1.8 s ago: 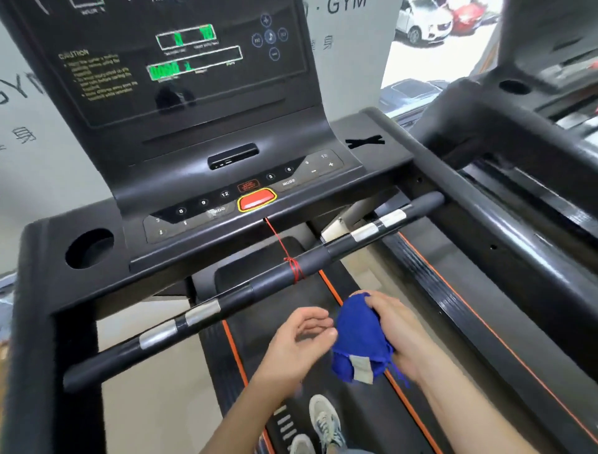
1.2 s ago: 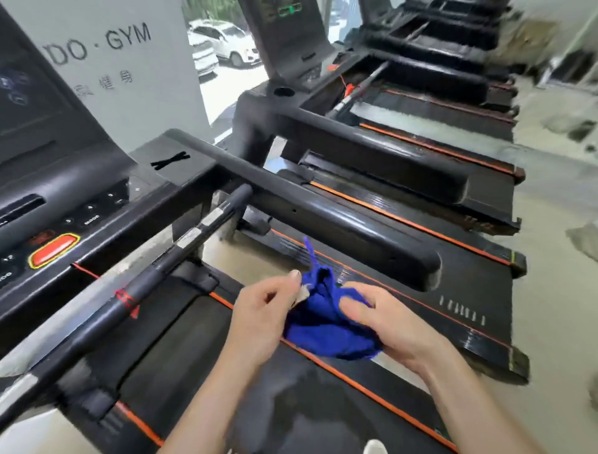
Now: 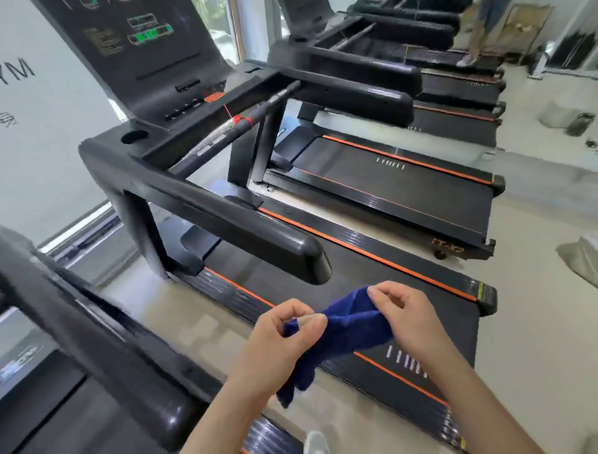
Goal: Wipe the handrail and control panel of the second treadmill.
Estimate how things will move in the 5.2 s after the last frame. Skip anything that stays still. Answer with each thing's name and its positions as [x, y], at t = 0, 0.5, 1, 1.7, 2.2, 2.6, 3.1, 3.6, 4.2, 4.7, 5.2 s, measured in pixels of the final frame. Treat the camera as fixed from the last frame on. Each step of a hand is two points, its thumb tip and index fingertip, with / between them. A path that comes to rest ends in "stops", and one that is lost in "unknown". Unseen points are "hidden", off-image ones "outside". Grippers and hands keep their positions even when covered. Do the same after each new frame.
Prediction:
blue cleaning cloth: [338, 332] [330, 247] [303, 245] [272, 226] [215, 200] [245, 214] [224, 194] [193, 179] [223, 196] [165, 174] [156, 164]
left hand: [325, 318]/[313, 331] [280, 251]/[294, 247] [283, 234]/[277, 234] [283, 217]/[239, 231] [216, 199]/[183, 203] [252, 210]/[234, 230] [257, 204]/[249, 231] [253, 209]/[254, 236] [257, 214]/[252, 232] [216, 197]/[215, 218] [144, 187]/[136, 196]
right hand: [369, 289]/[360, 302] [321, 202]/[310, 186] [264, 236]/[269, 209] [262, 207]/[246, 200] [220, 185]/[195, 183] [254, 204]/[237, 216] [243, 211]/[229, 221] [201, 208]/[217, 207] [245, 218]/[246, 229] [159, 184]/[168, 192] [170, 184]/[168, 193]

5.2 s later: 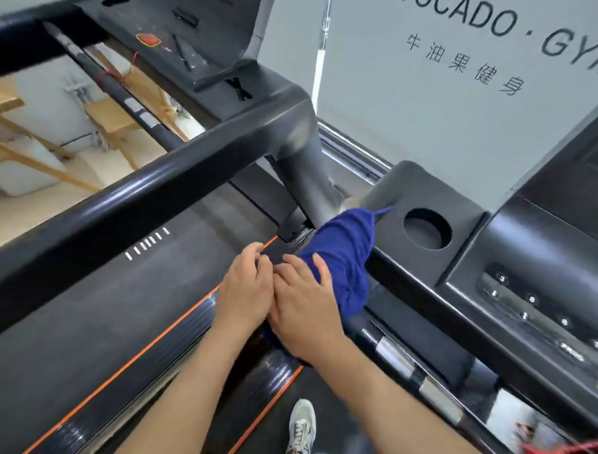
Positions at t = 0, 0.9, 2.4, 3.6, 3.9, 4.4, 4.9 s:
blue cleaning cloth: [332, 267] [348, 260] [406, 226] [413, 242] [419, 242] [408, 226] [419, 213]
left hand: [264, 255]/[266, 244] [304, 265]/[301, 241] [433, 185]/[441, 162] [402, 215]/[412, 212] [401, 235]/[404, 229] [386, 209]/[380, 196] [376, 215]/[379, 196]
right hand: [269, 294]/[272, 287] [311, 240]/[315, 250] [444, 183]/[441, 185] [416, 245]/[420, 244] [438, 223]/[442, 230] [424, 240]/[411, 238] [411, 220]/[420, 232]

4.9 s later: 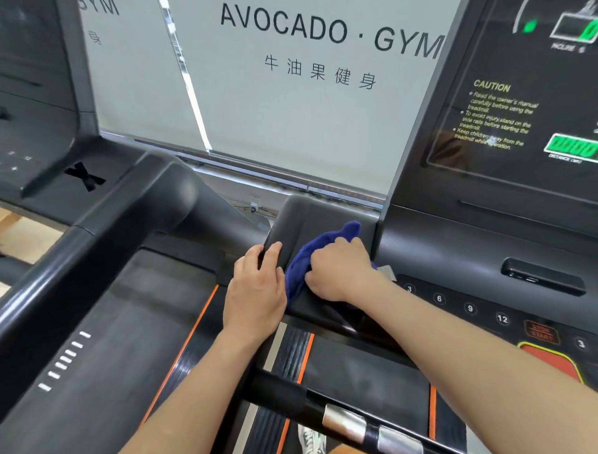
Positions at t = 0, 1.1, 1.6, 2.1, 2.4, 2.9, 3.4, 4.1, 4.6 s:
blue cleaning cloth: [316, 255] [306, 206] [286, 226] [284, 217] [248, 304] [270, 371] [366, 386] [281, 445] [363, 436]
left hand: [278, 271]/[275, 248] [267, 261]/[268, 243] [255, 262]/[258, 240] [250, 258]/[252, 236] [235, 312]/[239, 293] [243, 338]/[259, 339] [368, 294]/[362, 331] outside [234, 415]/[238, 376]
right hand: [311, 264]/[324, 273] [307, 216]/[314, 200] [273, 249]/[286, 231] [281, 250]/[276, 232] [252, 331]/[218, 313] [319, 321]/[295, 328] [387, 347]/[383, 325] [254, 373]/[274, 393] [317, 407]/[322, 414]

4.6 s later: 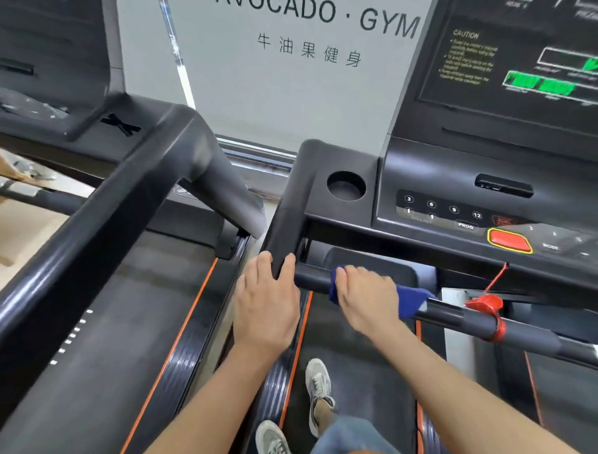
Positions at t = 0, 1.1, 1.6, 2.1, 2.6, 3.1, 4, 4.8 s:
blue cleaning cloth: [383, 296] [477, 309] [371, 291] [399, 303] [359, 293] [387, 303] [342, 290] [377, 297]
left hand: [286, 286]/[285, 261] [433, 323]/[433, 293] [326, 310]/[320, 282] [372, 317]/[364, 293] [317, 299]/[316, 273] [373, 306]/[352, 283] [335, 298]/[329, 266] [365, 313]/[368, 289]
right hand: [346, 283]/[350, 288] [430, 318]/[427, 307] [330, 300]/[332, 275] [422, 339]/[425, 298] [389, 313]/[382, 286] [442, 342]/[413, 311] [356, 310]/[355, 281] [392, 330]/[385, 319]

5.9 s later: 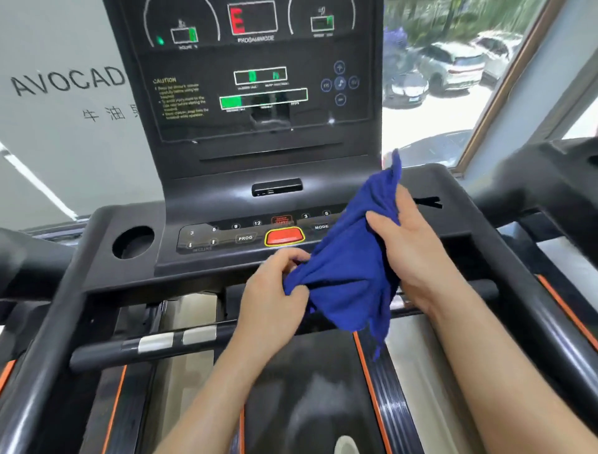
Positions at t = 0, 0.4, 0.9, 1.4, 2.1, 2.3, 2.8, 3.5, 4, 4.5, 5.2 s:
blue cleaning cloth: [353, 262] [349, 316] [344, 318] [356, 314] [396, 314] [358, 314] [373, 311] [341, 315] [330, 313] [351, 310] [476, 299]
left hand: [294, 294]/[311, 262] [297, 305]/[296, 310] [299, 290]/[289, 298] [293, 287]/[286, 293] [292, 295]/[287, 298] [290, 302]/[291, 294] [312, 333]/[311, 300] [296, 331]/[301, 321] [316, 330]/[309, 300] [304, 331]/[308, 309] [498, 307]/[461, 282]
right hand: [367, 213]/[363, 179] [339, 307]/[353, 295] [348, 292]/[356, 305] [355, 301]/[369, 304] [399, 283]/[402, 301] [309, 300]/[314, 314] [331, 300]/[336, 310] [340, 304]/[348, 305] [336, 313]/[334, 302] [334, 307]/[334, 305] [501, 260]/[505, 242]

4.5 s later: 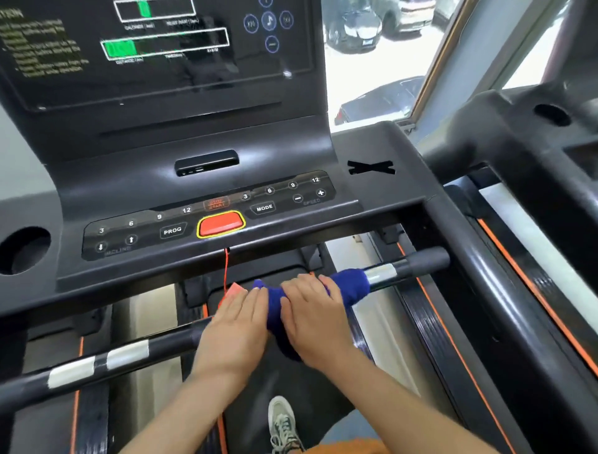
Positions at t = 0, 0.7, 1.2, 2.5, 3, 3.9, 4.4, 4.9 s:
blue cleaning cloth: [304, 300] [429, 268] [447, 266] [344, 142] [363, 167] [345, 160] [355, 156] [364, 150]
left hand: [255, 326]/[257, 302] [449, 275]/[414, 251] [441, 238]/[418, 259] [333, 175]/[332, 159] [333, 174]/[333, 164] [336, 177]/[324, 162] [335, 172]/[324, 159] [340, 180]/[332, 169]
right hand: [284, 299]/[285, 295] [452, 226]/[456, 206] [454, 214]/[452, 207] [336, 130]/[335, 117] [363, 191]/[353, 173] [329, 129]/[320, 130] [346, 156]/[338, 146] [353, 151]/[354, 126]

